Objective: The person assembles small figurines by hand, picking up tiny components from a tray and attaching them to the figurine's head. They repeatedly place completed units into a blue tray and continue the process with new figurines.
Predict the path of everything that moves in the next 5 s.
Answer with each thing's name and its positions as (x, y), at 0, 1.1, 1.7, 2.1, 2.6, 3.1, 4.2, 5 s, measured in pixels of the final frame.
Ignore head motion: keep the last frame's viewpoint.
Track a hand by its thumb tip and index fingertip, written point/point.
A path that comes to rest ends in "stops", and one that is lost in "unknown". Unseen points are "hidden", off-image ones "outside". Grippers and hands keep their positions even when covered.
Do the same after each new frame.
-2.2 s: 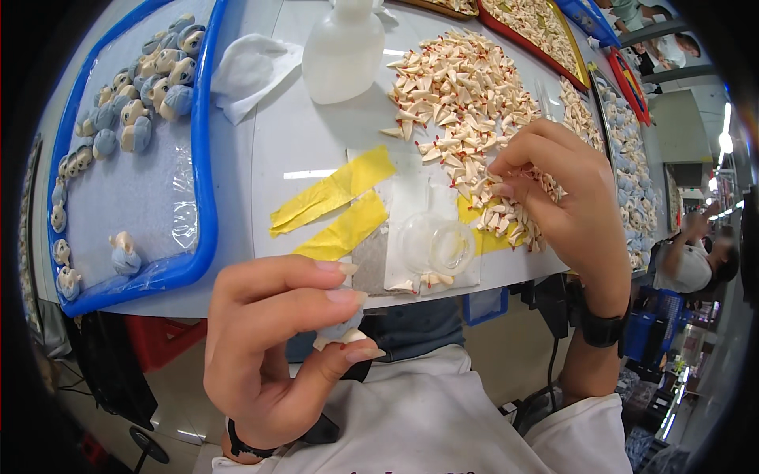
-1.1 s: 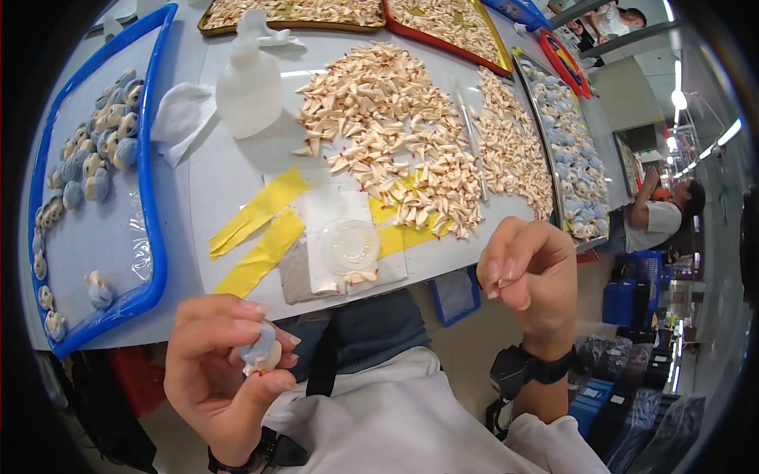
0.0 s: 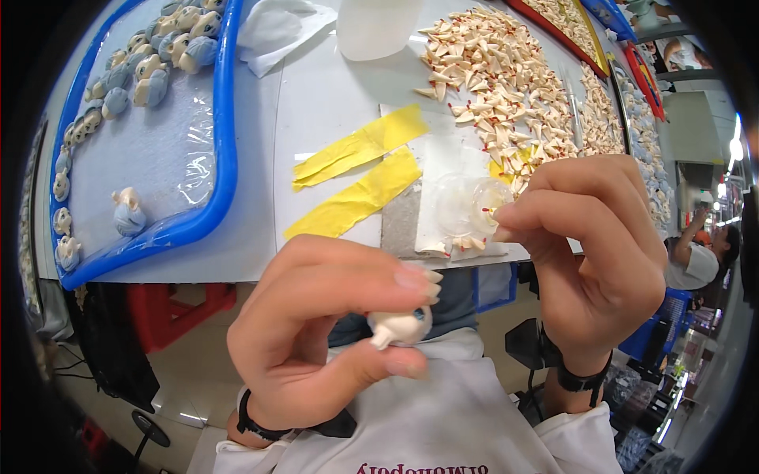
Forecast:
blue-haired figurine head: (400, 322) (444, 319) hidden hidden hidden hidden hidden hidden
blue-haired figurine head: hidden hidden hidden hidden (118, 151) (82, 151) (403, 331) (459, 352)
tiny cream ear piece with red tip: (491, 213) (480, 323) hidden hidden hidden hidden hidden hidden
tiny cream ear piece with red tip: hidden hidden hidden hidden hidden hidden (498, 218) (477, 351)
left hand: (432, 384)/(389, 281) (474, 372)/(428, 279) (82, 145)/(85, 77) (139, 122)/(193, 29) (139, 172)/(137, 127) (73, 188)/(66, 147) (427, 379)/(420, 305) (470, 359)/(459, 315)
right hand: (527, 214)/(535, 206) (488, 382)/(509, 258) (666, 196)/(669, 181) (608, 136)/(605, 112) (630, 140)/(633, 135) (653, 179)/(651, 166) (526, 196)/(536, 181) (503, 323)/(514, 340)

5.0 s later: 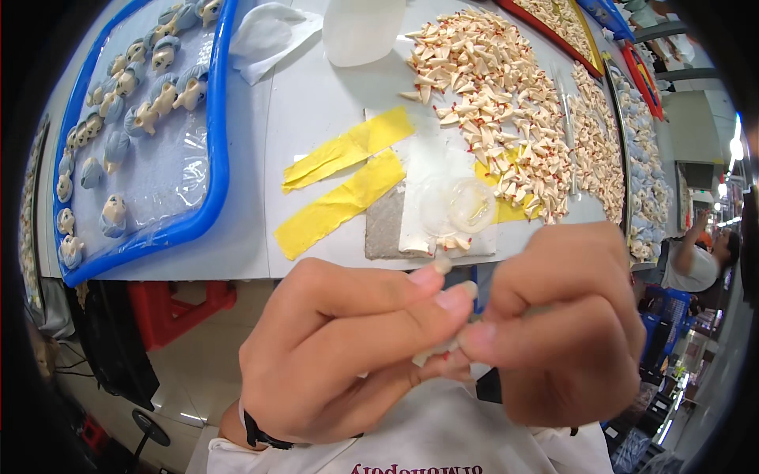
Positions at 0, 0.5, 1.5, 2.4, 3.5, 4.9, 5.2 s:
blue-haired figurine head: (436, 348) (347, 285) (339, 293) (367, 317) (435, 312) hidden hidden
translucent squeeze bottle: (362, 26) (362, 26) (362, 26) (362, 26) (362, 26) (362, 26) (355, 2)
tiny cream ear piece with red tip: (452, 347) (353, 300) (340, 308) (342, 311) (406, 321) hidden hidden
tiny cream ear piece with red tip: hidden hidden (579, 141) (485, 208) (460, 307) hidden hidden
left hand: (450, 356)/(435, 312) (408, 331)/(335, 244) (399, 353)/(326, 251) (396, 381)/(375, 289) (456, 391)/(402, 272) (111, 214)/(96, 162) (103, 228)/(88, 179)
right hand: (480, 321)/(485, 337) (544, 164)/(541, 142) (595, 139)/(592, 129) (520, 219)/(516, 205) (462, 319)/(486, 300) (488, 53)/(474, 5) (378, 51)/(370, 9)

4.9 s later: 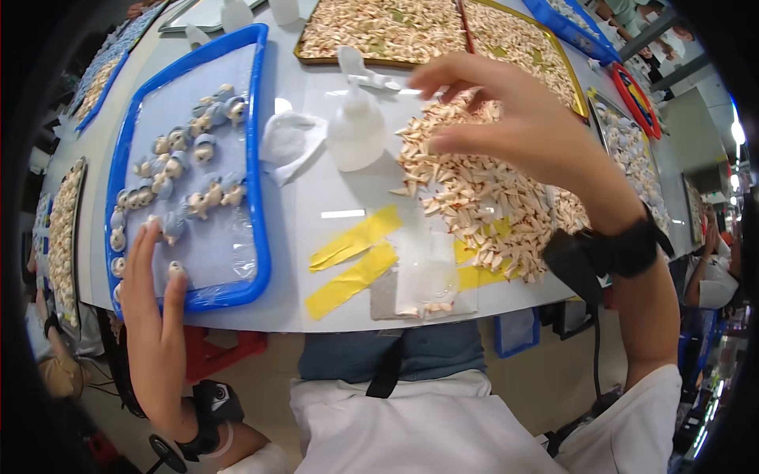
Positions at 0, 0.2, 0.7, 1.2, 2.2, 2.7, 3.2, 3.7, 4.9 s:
blue-haired figurine head: (177, 273) (177, 273) (188, 261) (197, 257) (192, 254) (177, 256) (149, 274) (188, 335) (346, 353)
translucent squeeze bottle: (356, 130) (346, 138) (519, 217) (533, 237) (546, 250) (441, 123) (356, 134) stops
tiny cream ear piece with red tip: hidden hidden hidden hidden hidden hidden hidden (488, 124) (536, 273)
left hand: (166, 282)/(147, 238) (160, 291)/(141, 250) (183, 276)/(171, 244) (190, 270)/(185, 247) (189, 264)/(179, 248) (179, 271)/(165, 242) (156, 284)/(134, 254) (204, 382)/(171, 312) (337, 384)/(334, 318)
right hand: (450, 144)/(436, 96) (362, 159)/(354, 114) (540, 240)/(500, 186) (550, 254)/(531, 202) (549, 264)/(551, 212) (443, 146)/(431, 84) (460, 154)/(444, 137) (497, 123)/(495, 113) (532, 279)/(546, 257)

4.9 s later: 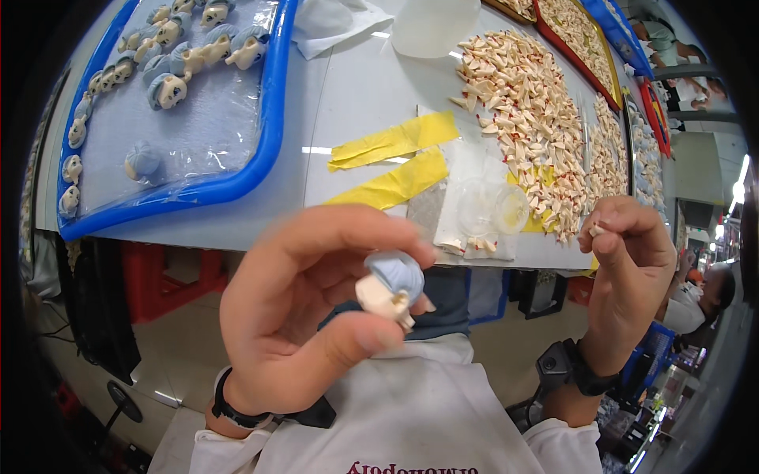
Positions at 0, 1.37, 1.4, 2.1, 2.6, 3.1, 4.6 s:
blue-haired figurine head: (390, 286) (437, 305) (439, 306) (409, 293) (427, 323) (396, 281) (418, 296)
tiny cream ear piece with red tip: (596, 231) (496, 325) (490, 325) (547, 281) (464, 331) (416, 309) hidden
left hand: (401, 334)/(381, 228) (462, 367)/(424, 255) (462, 370)/(427, 259) (428, 367)/(387, 251) (437, 390)/(399, 280) (413, 371)/(374, 257) (443, 367)/(413, 274)
right hand: (593, 237)/(609, 218) (506, 335)/(532, 315) (504, 333)/(529, 314) (553, 298)/(564, 277) (463, 330)/(495, 328) (565, 273)/(581, 260) (607, 256)/(613, 237)

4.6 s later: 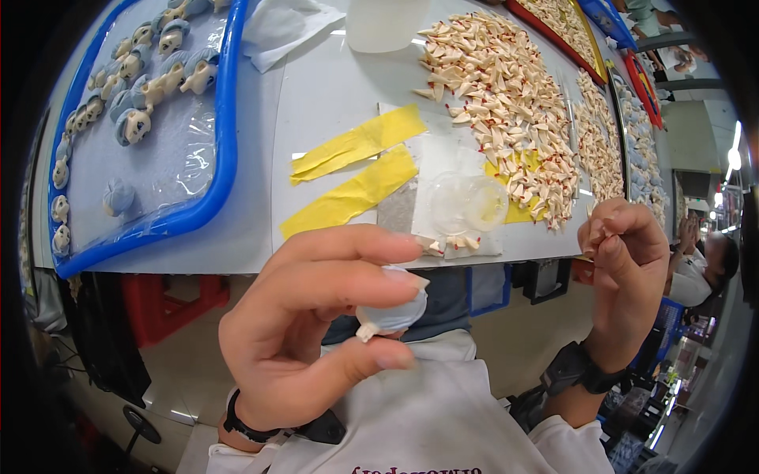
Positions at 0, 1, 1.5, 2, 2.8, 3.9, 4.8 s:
blue-haired figurine head: (390, 307) (422, 335) (450, 349) (508, 316) hidden hidden hidden
blue-haired figurine head: (133, 126) (133, 126) (133, 126) (133, 126) (133, 126) (368, 314) (349, 314)
tiny cream ear piece with red tip: (602, 232) (515, 335) (475, 347) (537, 323) hidden hidden hidden
left hand: (425, 377)/(381, 285) (449, 419)/(417, 296) (466, 399)/(450, 318) (479, 345)/(496, 298) (128, 139)/(146, 78) (394, 379)/(350, 261) (387, 375)/(334, 283)
right hand: (603, 242)/(609, 220) (509, 318)/(555, 293) (463, 369)/(510, 330) (517, 351)/(528, 253) (604, 177)/(604, 160) (625, 197)/(632, 186) (623, 166)/(627, 157)

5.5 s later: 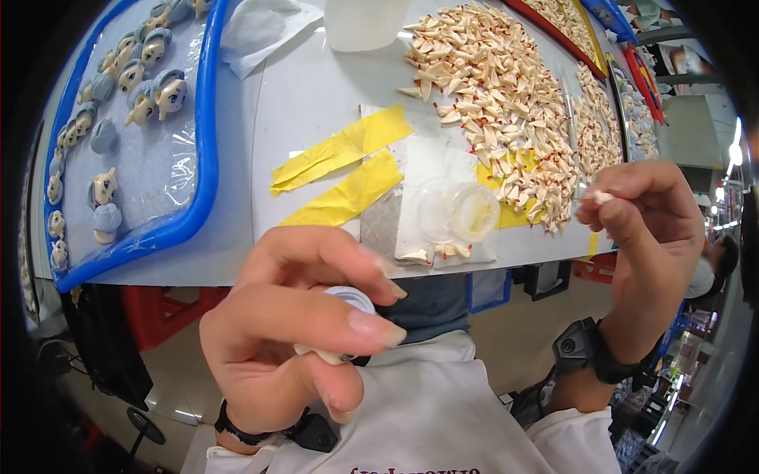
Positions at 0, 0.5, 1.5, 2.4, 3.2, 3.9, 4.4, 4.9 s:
blue-haired figurine head: (342, 318) (344, 314) (332, 324) (360, 319) (356, 315) (362, 316) (346, 310) (347, 312)
tiny cream ear piece with red tip: (602, 198) (483, 208) (352, 319) (322, 313) hidden hidden hidden hidden
tiny cream ear piece with red tip: hidden hidden hidden hidden hidden hidden (521, 153) (627, 180)
left hand: (373, 415)/(340, 305) (370, 404)/(333, 276) (398, 385)/(332, 285) (416, 393)/(372, 368) (408, 387)/(345, 295) (410, 369)/(356, 309) (387, 353)/(340, 304) (380, 352)/(354, 306)
right hand: (607, 197)/(617, 185) (504, 214)/(514, 190) (588, 210)/(602, 177) (552, 189)/(558, 177) (549, 187)/(551, 183) (534, 171)/(528, 156) (545, 160)/(551, 149) (622, 190)/(637, 181)

